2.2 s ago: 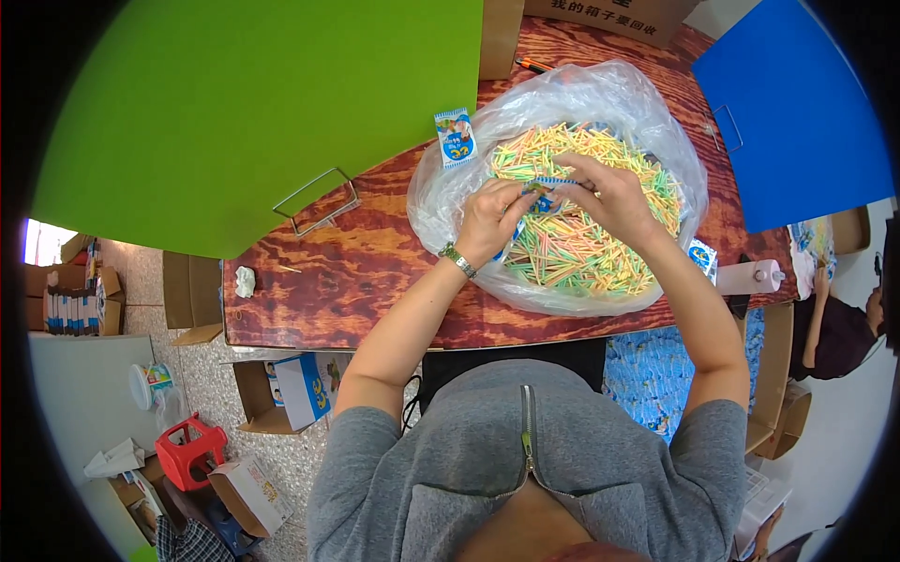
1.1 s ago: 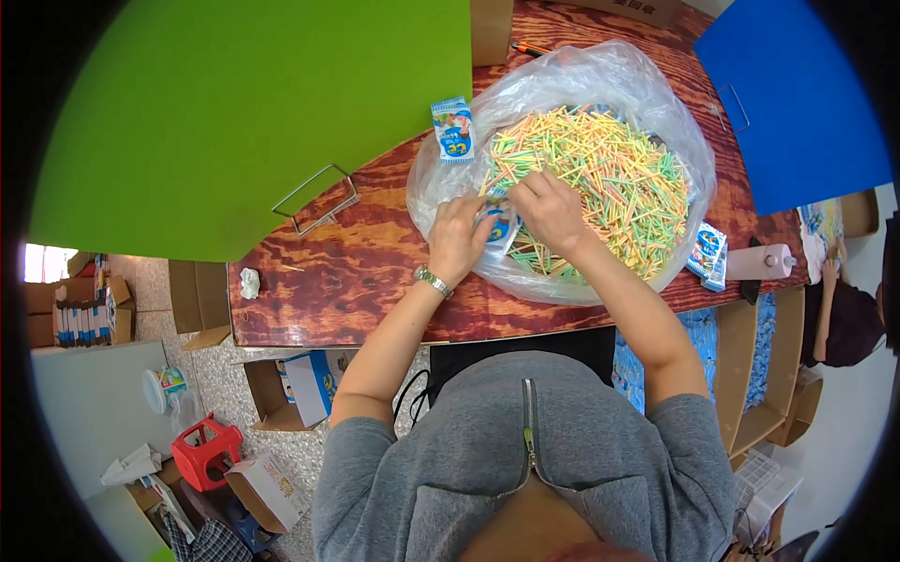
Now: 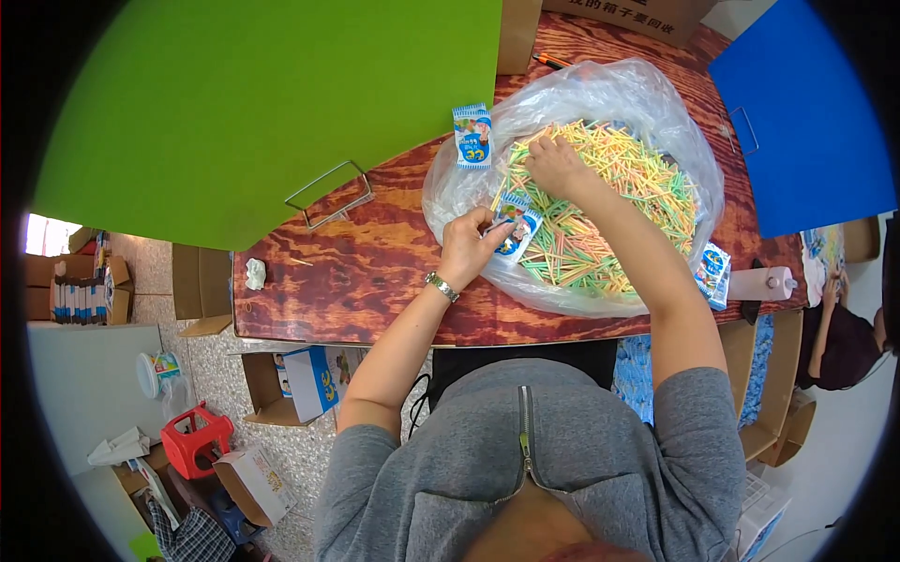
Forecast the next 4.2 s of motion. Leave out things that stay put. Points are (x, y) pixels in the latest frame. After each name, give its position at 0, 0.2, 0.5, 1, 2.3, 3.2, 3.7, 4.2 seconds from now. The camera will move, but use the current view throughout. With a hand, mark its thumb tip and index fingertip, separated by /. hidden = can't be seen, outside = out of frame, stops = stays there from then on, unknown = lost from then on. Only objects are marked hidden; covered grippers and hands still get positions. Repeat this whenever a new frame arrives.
blue and white candy packet: (515, 226) (514, 222) (520, 178) (524, 196) (529, 199) (500, 180) (474, 138) (472, 142)
bunch of colorful candy sticks: hidden (557, 143) (577, 164) (567, 171) (544, 183) hidden hidden hidden
left hand: (510, 227)/(496, 227) (511, 224)/(499, 224) (527, 187)/(524, 189) (533, 209)/(511, 205) (529, 215)/(522, 189) (484, 180)/(477, 177) (463, 137)/(461, 139) (504, 231)/(494, 210)
right hand: (538, 172)/(538, 166) (553, 160)/(552, 150) (575, 176)/(579, 183) (575, 186)/(580, 187) (572, 201)/(565, 173) (530, 166)/(523, 153) (520, 218)/(532, 208) (538, 202)/(533, 196)

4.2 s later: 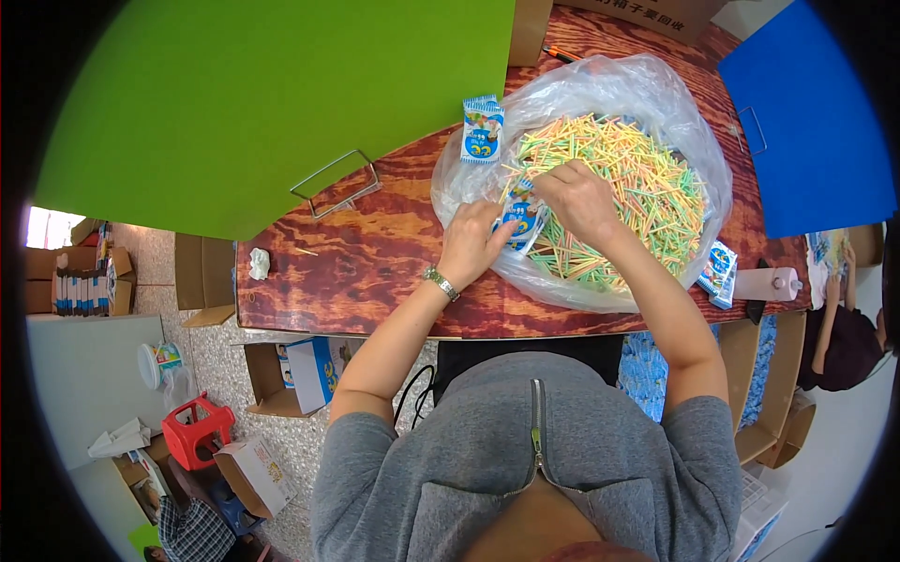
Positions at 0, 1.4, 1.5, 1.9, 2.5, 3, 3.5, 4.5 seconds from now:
blue and white candy packet: (519, 218) (522, 216) (518, 217) (516, 208) (511, 197) (512, 203) (511, 210) (529, 201)
bunch of colorful candy sticks: hidden hidden hidden (586, 149) (557, 173) (558, 167) (545, 188) (542, 190)
left hand: (510, 224)/(500, 203) (513, 229)/(496, 223) (510, 229)/(493, 224) (509, 224)/(494, 219) (511, 216)/(495, 210) (502, 219)/(491, 210) (499, 223)/(493, 211) (522, 215)/(513, 200)
right hand: (545, 195)/(540, 190) (568, 167)/(562, 158) (571, 169)/(565, 158) (580, 156)/(586, 166) (579, 183)/(585, 173) (597, 174)/(592, 169) (578, 193)/(574, 183) (571, 167)/(565, 156)

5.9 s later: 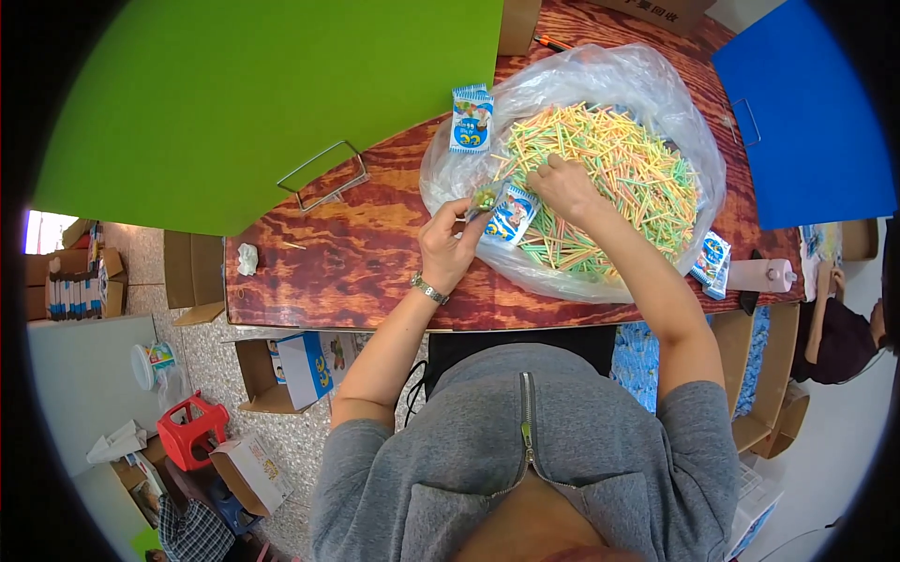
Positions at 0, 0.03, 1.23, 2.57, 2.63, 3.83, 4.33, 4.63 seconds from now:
blue and white candy packet: (480, 204) (478, 202) (472, 134) stops
blue and white candy packet: (509, 216) (509, 216) (504, 215) (510, 211) (508, 211) (511, 206) (512, 187) (508, 191)
bunch of colorful candy sticks: hidden hidden hidden hidden hidden (602, 148) (567, 163) (549, 175)
left hand: (483, 216)/(473, 204) (482, 215)/(471, 203) (497, 216)/(492, 202) (506, 227)/(489, 230) (506, 226)/(489, 229) (518, 217)/(502, 223) (513, 202)/(495, 197) (512, 198)/(494, 194)
right hand: (548, 185)/(543, 182) (549, 186)/(543, 182) (529, 204)/(524, 193) (553, 182)/(560, 163) (557, 173)/(561, 157) (592, 145)/(579, 145) (566, 181)/(576, 183) (558, 188)/(576, 184)

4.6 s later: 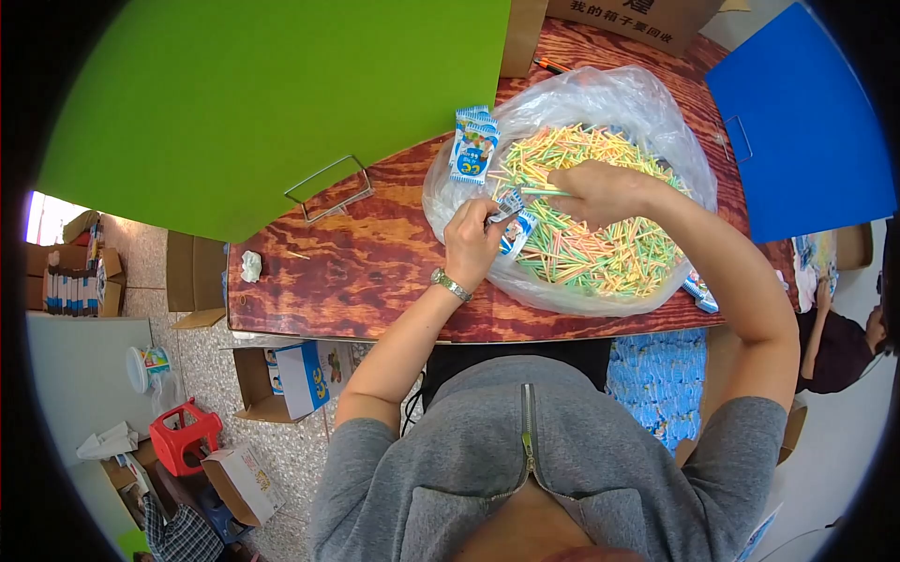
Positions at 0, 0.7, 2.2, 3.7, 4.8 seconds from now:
blue and white candy packet: (505, 208) (506, 212) (523, 183) (469, 159) (469, 159)
left hand: (509, 215)/(492, 211) (485, 224)/(489, 213) (512, 208)/(510, 187) (495, 242)/(488, 206) (502, 239)/(482, 244)
right hand: (553, 204)/(570, 201) (557, 213)/(574, 208) (528, 198)/(519, 148) (520, 225)/(530, 213) (546, 186)/(547, 171)

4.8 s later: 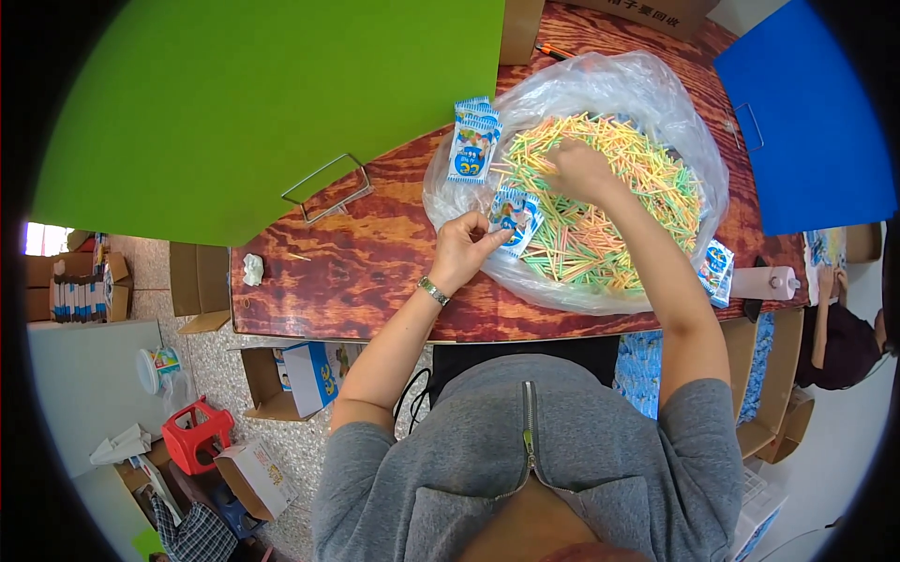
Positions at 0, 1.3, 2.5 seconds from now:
blue and white candy packet: (512, 219) (530, 183) (509, 210)
bunch of colorful candy sticks: hidden (564, 239) (537, 202)
left hand: (507, 235)/(486, 240) (543, 202)/(548, 188) (517, 223)/(495, 221)
right hand: (553, 178)/(554, 162) (556, 223)/(550, 238) (556, 214)/(524, 170)

